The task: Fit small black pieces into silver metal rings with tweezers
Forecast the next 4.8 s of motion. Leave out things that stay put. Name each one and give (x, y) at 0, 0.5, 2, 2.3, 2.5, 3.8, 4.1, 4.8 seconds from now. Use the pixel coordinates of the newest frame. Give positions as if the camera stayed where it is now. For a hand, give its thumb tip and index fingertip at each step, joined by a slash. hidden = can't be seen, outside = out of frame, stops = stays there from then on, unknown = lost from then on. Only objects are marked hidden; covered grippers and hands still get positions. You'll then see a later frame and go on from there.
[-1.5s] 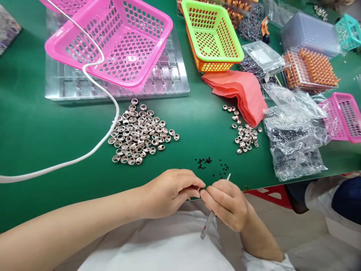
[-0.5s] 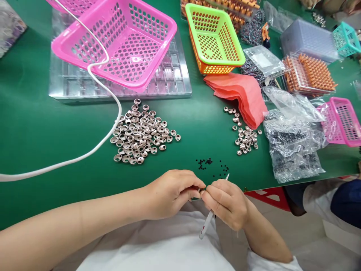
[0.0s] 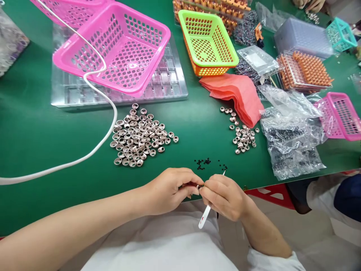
metal tweezers: (213, 200) (223, 207) (225, 203) hidden hidden (276, 195) (249, 184) (249, 186)
silver metal ring: (199, 187) (201, 189) (201, 191) (178, 156) hidden hidden hidden hidden
silver metal ring: hidden hidden hidden hidden hidden (214, 165) (194, 169) (195, 169)
left hand: (196, 187)/(204, 190) (198, 190)/(205, 191) (198, 192)/(205, 192) (177, 158)/(177, 156) (154, 142)/(157, 138) (213, 168)/(216, 165) (193, 172)/(195, 169) (193, 170)/(199, 168)
right hand: (207, 196)/(198, 195) (212, 195)/(208, 193) (214, 193)/(215, 192) (232, 185)/(234, 185) (235, 186)/(238, 186) (287, 200)/(262, 184) (257, 187)/(238, 182) (238, 184)/(238, 181)

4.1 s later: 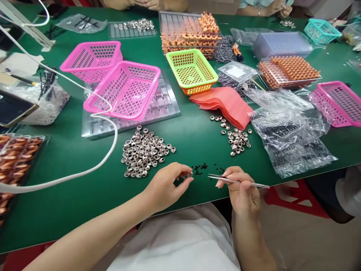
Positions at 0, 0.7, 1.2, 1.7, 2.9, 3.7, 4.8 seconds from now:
metal tweezers: (239, 181) (242, 185) (250, 188) (247, 187) (244, 188) (240, 193) (211, 203)
right hand: (247, 183)/(229, 180) (234, 184)/(232, 180) (238, 186)/(240, 182) (235, 185)/(236, 183) (233, 186)/(232, 182) (226, 188)/(228, 186) (202, 195)/(196, 192)

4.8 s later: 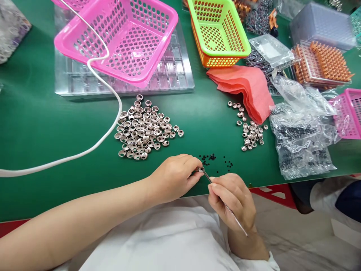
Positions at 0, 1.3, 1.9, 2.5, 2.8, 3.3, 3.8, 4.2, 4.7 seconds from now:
metal tweezers: (225, 202) (236, 200) (224, 203) (224, 207) (224, 209) (222, 206) (222, 205) (221, 207) (218, 200)
silver metal ring: (201, 170) (204, 176) (207, 188) (208, 191) (208, 190) (208, 190) (207, 189) (207, 189) (206, 186)
left hand: (201, 170)/(200, 171) (206, 178)/(205, 176) (208, 190)/(207, 187) (209, 194)/(212, 192) (209, 189)/(211, 192) (208, 189)/(210, 193) (207, 187)/(212, 190) (206, 187)/(212, 190) (204, 185)/(210, 189)
right hand: (211, 189)/(209, 188) (226, 187)/(222, 180) (214, 198)/(205, 193) unknown

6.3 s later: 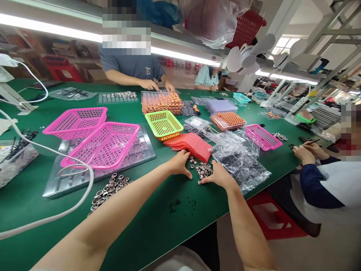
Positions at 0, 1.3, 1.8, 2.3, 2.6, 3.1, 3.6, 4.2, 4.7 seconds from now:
metal tweezers: hidden (210, 180) hidden hidden hidden (225, 205) (216, 202) (209, 205) (212, 209)
small pile of silver rings: (201, 170) (184, 179) (186, 179) (185, 180) (184, 183) (185, 179) stops
left hand: (192, 178)/(193, 154) (175, 192)/(176, 175) (189, 163)/(189, 157) (195, 164)/(195, 159) (187, 169)/(189, 166) (168, 197)/(171, 192) (179, 193)/(179, 193) (164, 208)/(168, 206) (164, 214)/(170, 208)
right hand: (201, 183)/(209, 163) (204, 185)/(205, 180) (201, 170)/(198, 167) (189, 168)/(191, 162) (191, 173)/(187, 173) (234, 198)/(218, 195) (217, 200)/(212, 202) (205, 208)/(203, 205) (207, 210)/(204, 205)

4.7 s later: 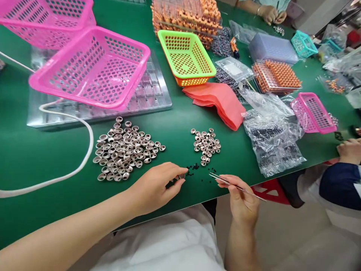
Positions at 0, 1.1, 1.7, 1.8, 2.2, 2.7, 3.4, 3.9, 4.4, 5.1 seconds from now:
metal tweezers: (238, 187) (239, 185) (239, 186) (239, 186) (238, 187) (240, 193) (216, 194) (214, 196) (213, 201) hidden
silver metal ring: (183, 175) (184, 177) (184, 177) (184, 177) (184, 178) (185, 179) stops
left hand: (181, 178)/(188, 174) (183, 178)/(190, 176) (184, 179)/(188, 177) (185, 180)/(188, 177) (185, 181)/(187, 177) (186, 181)/(188, 179) (185, 182)/(189, 179) (185, 181)/(189, 180) stops
right hand: (230, 185)/(228, 180) (226, 182)/(226, 179) (225, 183)/(226, 179) (225, 183)/(225, 179) (223, 184)/(224, 180) (223, 186)/(225, 185) (201, 191)/(200, 187) (200, 192)/(197, 187) (199, 195)/(193, 191) unknown

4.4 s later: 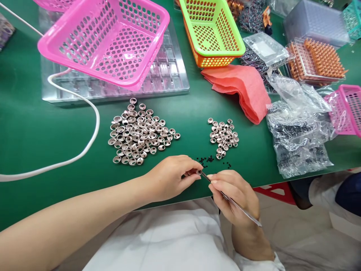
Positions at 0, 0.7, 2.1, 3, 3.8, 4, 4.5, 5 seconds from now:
metal tweezers: (231, 199) hidden (220, 213) (221, 215) (224, 210) (243, 212) (260, 192) (243, 196)
silver metal ring: (200, 172) (201, 174) (203, 191) (204, 192) (205, 187) (204, 184) (202, 178) (202, 181)
left hand: (199, 173)/(203, 172) (202, 175)/(204, 175) (205, 192)/(208, 194) (204, 193)/(208, 197) (206, 190)/(209, 190) (206, 189)/(208, 186) (203, 182)/(207, 180) (201, 183)/(207, 181)

